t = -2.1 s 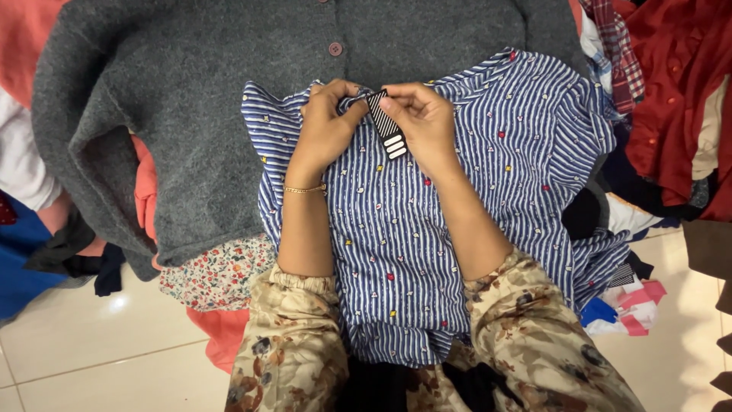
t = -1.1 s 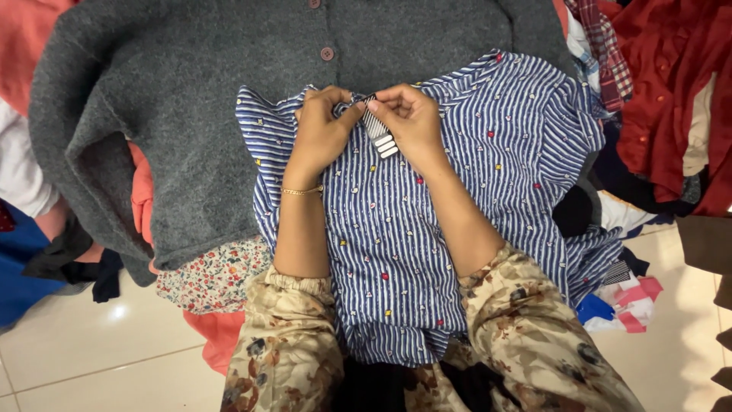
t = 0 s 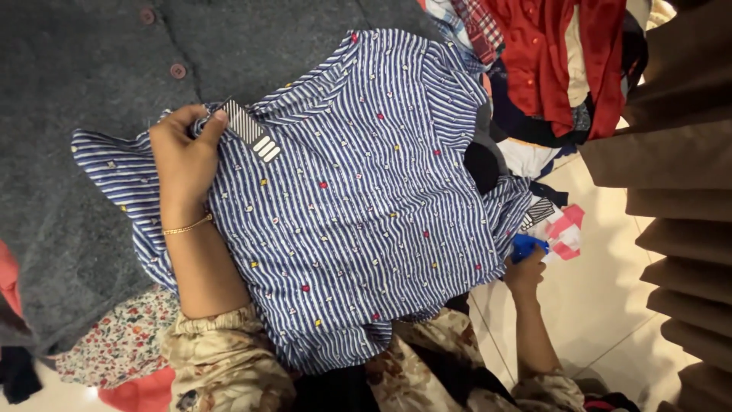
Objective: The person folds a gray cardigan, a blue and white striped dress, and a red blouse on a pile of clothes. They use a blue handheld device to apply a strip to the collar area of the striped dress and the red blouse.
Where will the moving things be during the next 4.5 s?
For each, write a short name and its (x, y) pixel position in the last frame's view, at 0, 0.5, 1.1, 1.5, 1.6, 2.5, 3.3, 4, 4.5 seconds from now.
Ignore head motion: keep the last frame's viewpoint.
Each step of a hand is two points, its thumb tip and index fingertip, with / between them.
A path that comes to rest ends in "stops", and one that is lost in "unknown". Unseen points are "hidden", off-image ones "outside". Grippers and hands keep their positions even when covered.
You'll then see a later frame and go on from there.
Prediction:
blue and white striped dress: (326, 217) (324, 217) (315, 217) (307, 222) (307, 222) (302, 226) (300, 227) (298, 227) (294, 230)
black and white striped tag: (250, 130) (250, 130) (250, 124) (251, 130) (251, 129) (243, 130) (240, 129) (239, 126) (229, 128)
blue tagging gun: (527, 246) (606, 232) (265, 127) (279, 150) (281, 147) (261, 149) (256, 148) (247, 147) (211, 143)
left hand: (221, 116)/(217, 115) (222, 111)/(217, 116) (222, 107)/(217, 101) (226, 112)/(221, 105) (226, 112)/(220, 106) (222, 113)/(220, 107) (222, 111)/(218, 104) (222, 111)/(214, 102) (207, 109)/(197, 95)
right hand: (508, 255)/(538, 247) (604, 233)/(608, 219) (303, 131)/(284, 114) (293, 157)/(279, 139) (292, 154)/(280, 146) (270, 151)/(263, 153) (265, 150)/(260, 151) (258, 153)/(256, 150) (235, 150)/(234, 152)

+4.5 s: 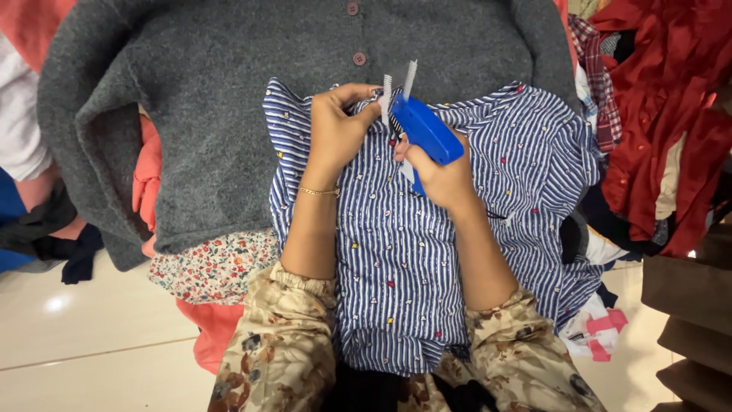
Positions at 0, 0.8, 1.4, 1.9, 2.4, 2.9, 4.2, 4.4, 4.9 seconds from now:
blue and white striped dress: (408, 231) (417, 229) (417, 231) (417, 234) (415, 235) (411, 233) (431, 230) (426, 233) (420, 234)
black and white striped tag: (395, 124) (446, 120) hidden hidden (413, 126) (394, 123) (409, 119) (411, 119) (406, 153)
blue tagging gun: (424, 135) (405, 176) (415, 157) (425, 147) (428, 144) (475, 156) (534, 347) stops
left hand: (386, 102)/(386, 87) (395, 126)/(391, 115) (399, 112)/(397, 104) (392, 107)/(398, 107) (386, 105)/(390, 105) (370, 93)/(375, 92) (378, 88)/(382, 78) (375, 83)/(380, 68) (362, 101)/(357, 78)
right hand: (401, 145)/(399, 145) (385, 163)/(398, 160) (394, 152)/(402, 148) (400, 144)/(406, 147) (396, 157)/(398, 151) (455, 142)/(446, 141) (588, 231)/(589, 235) (443, 151)/(453, 126) (433, 171)/(440, 159)

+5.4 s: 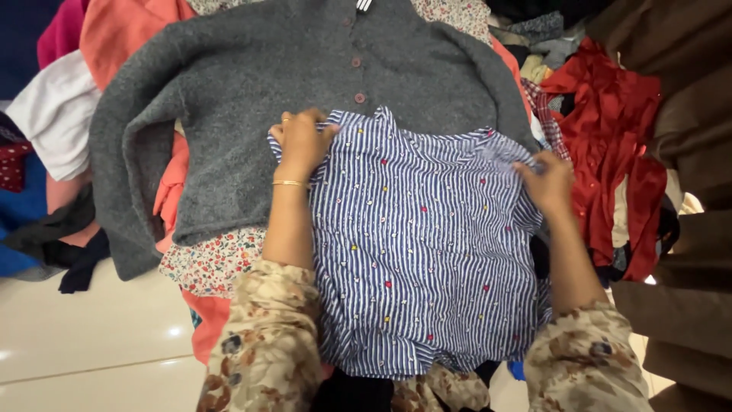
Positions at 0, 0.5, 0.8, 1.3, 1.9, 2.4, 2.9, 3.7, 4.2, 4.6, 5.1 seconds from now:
blue and white striped dress: (417, 243) (416, 238) (413, 242) (411, 241) (417, 241) (418, 234) (352, 130) (365, 144) (367, 155) (358, 147) (358, 147)
black and white striped tag: (410, 139) (418, 123) (418, 123) (418, 123) (418, 123) (388, 93) outside outside stops
left hand: (336, 128)/(325, 120) (316, 124)/(306, 121) (319, 129)/(306, 124) (315, 132)/(307, 125) (313, 128)/(302, 125) (253, 68)/(252, 74) outside (303, 233)/(265, 208) (165, 279)/(148, 258) (283, 218)/(265, 189) (351, 201)/(317, 167)
right hand: (518, 163)/(533, 156) (549, 166)/(557, 150) (440, 143)/(441, 124) (422, 143)/(423, 137) (518, 161)/(537, 149) (559, 117)/(570, 114) unknown

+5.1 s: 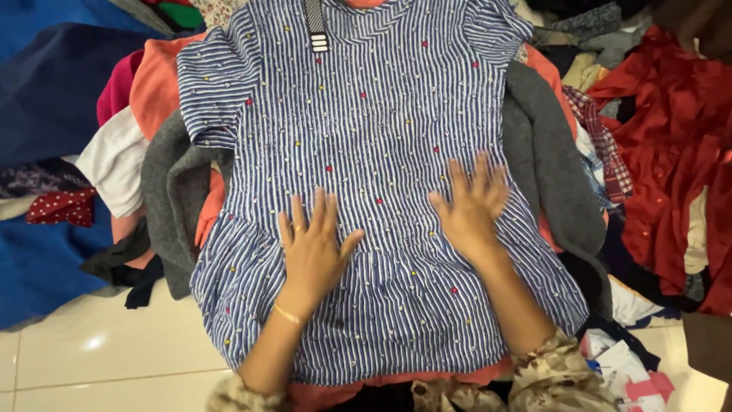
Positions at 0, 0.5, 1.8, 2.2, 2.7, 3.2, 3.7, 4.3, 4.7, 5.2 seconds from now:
blue and white striped dress: (377, 189) (377, 189) (377, 189) (377, 189) (377, 189) (369, 166) (364, 148) (328, 133) stops
red blouse: (675, 154) (675, 154) (675, 154) (675, 154) (675, 154) (675, 154) (675, 154) (675, 154) (675, 154) (659, 156)
left hand: (370, 234)/(338, 197) (346, 129)/(332, 104) (334, 110)/(301, 85) (362, 189)/(348, 155) (250, 196)/(221, 184) (353, 299)/(309, 259) (341, 241)/(302, 213) (378, 233)/(333, 193) (432, 215)/(423, 178) (624, 171)/(639, 143)
right hand: (429, 194)/(449, 161) (399, 103)/(418, 76) (409, 115)/(424, 92) (403, 188)/(409, 158) (486, 203)/(511, 173) (427, 315)/(462, 248) (425, 263)/(452, 207) (563, 290)/(570, 312) (659, 260)/(663, 254) (660, 210)/(675, 211)

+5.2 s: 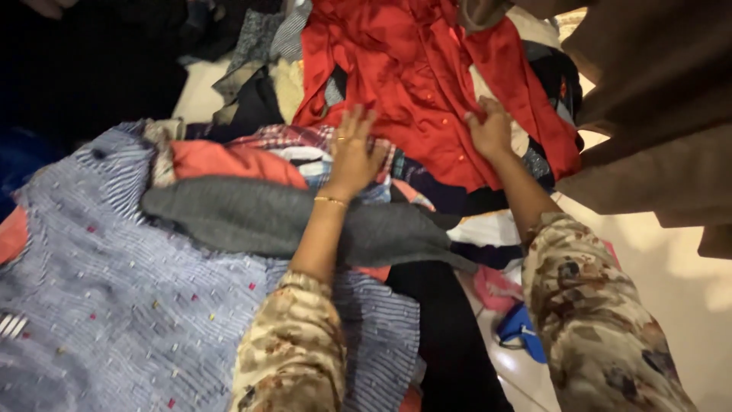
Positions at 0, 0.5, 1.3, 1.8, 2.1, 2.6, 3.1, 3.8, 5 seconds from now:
red blouse: (417, 80) (424, 84) (426, 214) (406, 216) (410, 213) (407, 235) (311, 350) outside (315, 401)
left hand: (387, 145)/(374, 112) (357, 114)/(351, 126) (291, 285)/(299, 277) (309, 204)/(310, 219) (323, 164)/(327, 179) (259, 198)/(294, 187) outside/(130, 378) outside outside
right hand: (467, 113)/(480, 100) (480, 92)/(481, 98) (550, 263)/(535, 238) (509, 227)/(476, 233) (512, 205)/(485, 209) (535, 225)/(510, 215) (443, 338)/(432, 322) (392, 359)/(390, 325) (385, 316)/(383, 298)

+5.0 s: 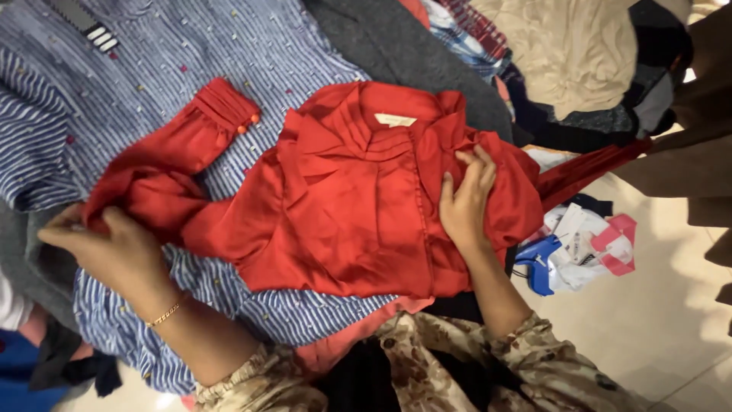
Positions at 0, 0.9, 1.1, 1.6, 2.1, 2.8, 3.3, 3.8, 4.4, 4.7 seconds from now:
red blouse: (377, 206) (386, 209) (385, 205) (394, 201) (403, 197) (388, 199) stops
white paper tag: hidden hidden hidden hidden (575, 222) (608, 207) (405, 117) (414, 123) (424, 117) (424, 121)
left hand: (101, 226)/(81, 218) (389, 125)/(396, 121) (394, 132)/(388, 121) (397, 128)/(387, 121) (393, 125)/(394, 124) (388, 125)/(385, 117) (378, 130)/(377, 126) (379, 130)/(378, 129) (385, 125)/(378, 127) (389, 134)/(380, 128)
right hand: (450, 174)/(458, 157) (401, 128)/(401, 124) (401, 129)/(406, 121) (417, 135)/(416, 130) (591, 233)/(594, 228) (597, 202)/(627, 211) (386, 117)/(382, 118) (386, 126)/(386, 125) (403, 115)/(401, 116) (399, 124)/(399, 118)

